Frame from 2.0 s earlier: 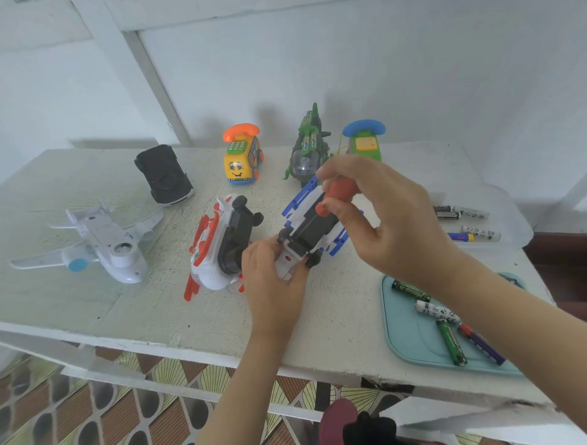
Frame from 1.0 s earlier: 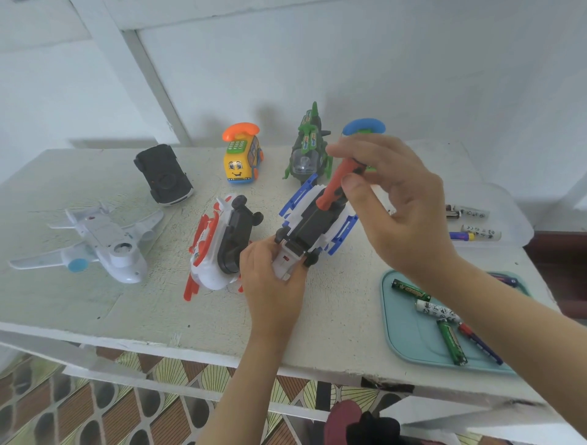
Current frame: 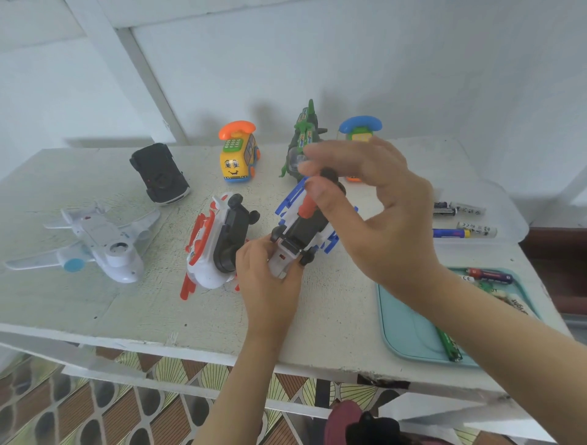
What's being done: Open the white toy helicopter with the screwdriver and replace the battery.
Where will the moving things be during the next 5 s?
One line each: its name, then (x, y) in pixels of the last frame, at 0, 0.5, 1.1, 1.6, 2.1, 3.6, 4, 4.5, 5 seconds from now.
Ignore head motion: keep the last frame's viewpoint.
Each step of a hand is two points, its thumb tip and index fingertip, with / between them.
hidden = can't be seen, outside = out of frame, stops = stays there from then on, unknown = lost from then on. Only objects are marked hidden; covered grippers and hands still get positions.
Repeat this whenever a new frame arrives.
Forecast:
red-handled screwdriver: (309, 204) (316, 198) (319, 191) (316, 193) (317, 191) (314, 197) (336, 205) (352, 257) (360, 241)
right hand: (317, 171)/(308, 157) (323, 157)/(316, 132) (333, 159)/(317, 135) (323, 151)/(319, 134) (328, 148)/(311, 128) (305, 167)/(299, 141) (333, 202)/(332, 189) (341, 255)/(355, 261) (362, 240)/(367, 250)

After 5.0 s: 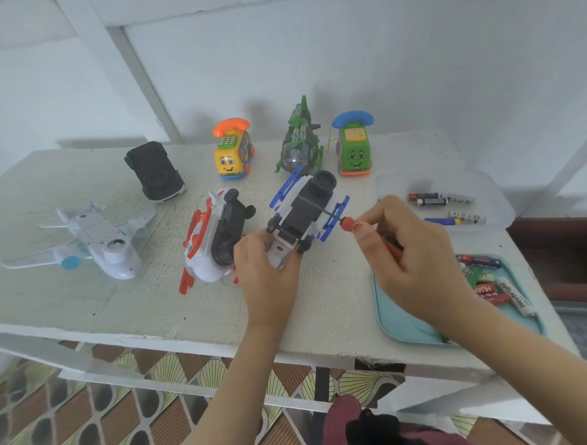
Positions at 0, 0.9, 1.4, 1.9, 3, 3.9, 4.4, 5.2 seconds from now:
red-handled screwdriver: (354, 227) (338, 188) (322, 199) (312, 190) (308, 184) (310, 177) (310, 175) (350, 230)
left hand: (297, 245)/(277, 242) (306, 243)/(277, 212) (302, 244)/(278, 215) (304, 245)/(280, 217) (303, 245)/(280, 218) (304, 246)/(280, 219) (303, 245)/(280, 216) (301, 243)/(273, 213)
right hand: (356, 225)/(361, 236) (338, 177)/(342, 153) (326, 195)/(306, 156) (316, 164)/(301, 131) (311, 132)/(283, 127) (314, 130)/(291, 128) (311, 125)/(288, 134) (349, 236)/(356, 235)

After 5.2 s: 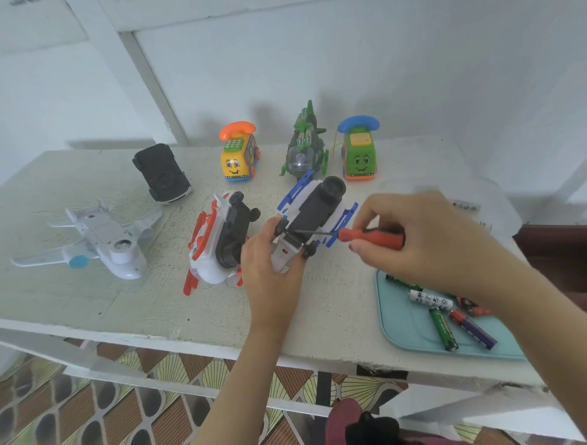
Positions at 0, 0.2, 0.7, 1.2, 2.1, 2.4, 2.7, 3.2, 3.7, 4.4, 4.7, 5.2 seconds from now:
white and blue toy helicopter: (311, 216) (311, 215) (306, 213) (306, 213) (362, 156) (400, 143) (417, 139) (413, 139) (423, 143) (425, 146) stops
red-handled screwdriver: (353, 236) (355, 252) (365, 237) (370, 219) (450, 202) (465, 200) (465, 202) (493, 200) (500, 171) (513, 173) (504, 172) (496, 163)
white battery with red end: hidden hidden hidden (309, 220) (363, 166) (398, 154) (415, 149) (428, 145) (401, 226) stops
black and white battery: hidden hidden hidden (301, 217) (361, 156) (400, 143) (417, 138) (421, 139) (425, 141) (430, 154) (432, 165) (439, 228)
left hand: (304, 246)/(278, 216) (305, 247)/(277, 218) (307, 244)/(280, 217) (301, 244)/(277, 228) (334, 186)/(322, 166) (367, 163)/(359, 146) (386, 159)/(381, 140) (388, 156)/(378, 139) (389, 158)/(385, 136) (391, 163)/(390, 139) (389, 164)/(399, 140) (390, 162)/(390, 138)
right hand: (352, 242)/(359, 241) (353, 255)/(370, 256) (362, 249)/(374, 254) (366, 222)/(377, 225) (463, 206)/(442, 209) (475, 200)/(460, 209) (463, 204)/(460, 209) (494, 198)/(488, 205) (509, 167)/(498, 179) (519, 171)/(507, 174) (509, 164)/(492, 168) (506, 151)/(492, 171)

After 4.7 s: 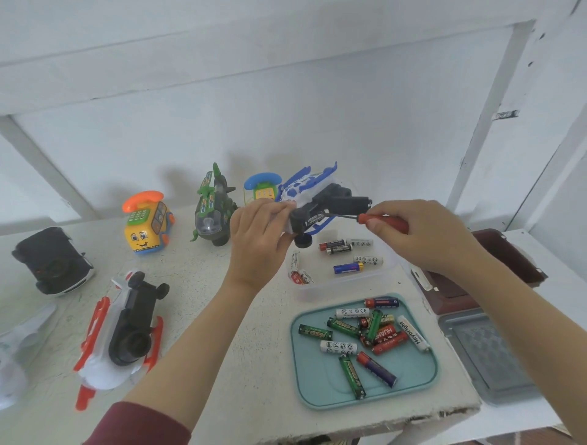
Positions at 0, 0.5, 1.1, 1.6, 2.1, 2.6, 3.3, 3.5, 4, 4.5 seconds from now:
white and blue toy helicopter: (312, 204) (309, 203) (308, 194) (311, 206) (311, 206) (310, 206) (234, 219) (219, 247) (226, 293) (228, 298)
red-handled screwdriver: (370, 219) (357, 219) (337, 249) (354, 234) (364, 222) (353, 235) (298, 299) (290, 335) (269, 335) (269, 335)
green and black battery: (316, 332) (316, 332) (316, 332) (316, 332) (316, 332) (316, 332) (316, 332) (316, 332) (310, 330) (242, 313)
black and white battery: (316, 219) (333, 274) stops
white and gray battery: (306, 204) (305, 205) (305, 197) (308, 209) (320, 219) (331, 230) (329, 253) (329, 259) stops
left hand: (284, 220)/(285, 200) (282, 220)/(276, 200) (290, 215)/(275, 199) (287, 224)/(283, 204) (292, 217)/(291, 207) (291, 220)/(287, 211) (226, 243)/(201, 241) (208, 277)/(184, 276) (206, 327)/(188, 315) (217, 325)/(198, 316)
right hand: (368, 215)/(360, 217) (357, 208)/(354, 224) (337, 244)/(345, 255) (348, 227)/(352, 237) (356, 202)/(385, 216) (346, 216)/(372, 238) (327, 286)/(320, 281) (319, 314)/(325, 315) (307, 342)/(320, 334) (243, 316)/(231, 305)

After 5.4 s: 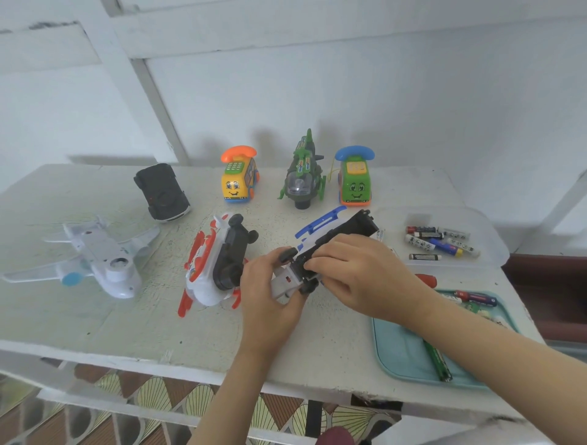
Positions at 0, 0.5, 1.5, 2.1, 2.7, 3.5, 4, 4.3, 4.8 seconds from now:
white battery with black lettering: hidden hidden (408, 321) (363, 289) (315, 258) (324, 259) (325, 261) (324, 261) (317, 267)
green battery: (437, 361) (437, 361) (437, 361) (437, 361) (437, 361) (437, 361) (384, 298) (352, 259) (321, 250)
right hand: (320, 266)/(314, 268) (321, 270)/(322, 280) (401, 307)/(400, 303) (348, 287)/(348, 285) (319, 258)/(322, 261) (370, 289)/(387, 294) (390, 300)/(406, 305) (361, 262)/(334, 246) (319, 252)/(328, 241)

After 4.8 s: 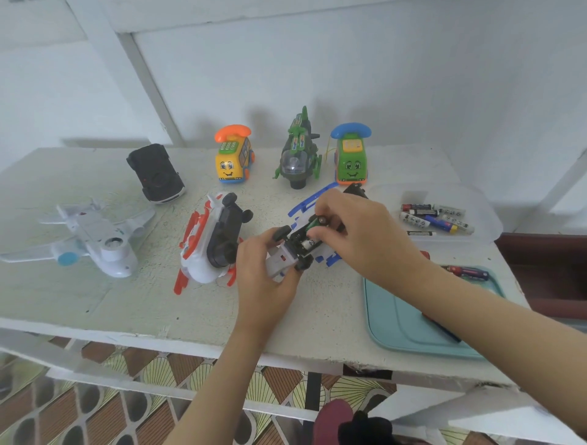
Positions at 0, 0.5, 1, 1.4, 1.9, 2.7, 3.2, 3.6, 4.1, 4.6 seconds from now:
right hand: (311, 227)/(321, 217) (329, 234)/(325, 212) (338, 250)/(323, 221) (356, 203)/(353, 197) (315, 248)/(300, 234) (372, 229)/(365, 228) (314, 244)/(297, 214) (357, 200)/(367, 158) (333, 264)/(305, 240) (330, 255)/(313, 237)

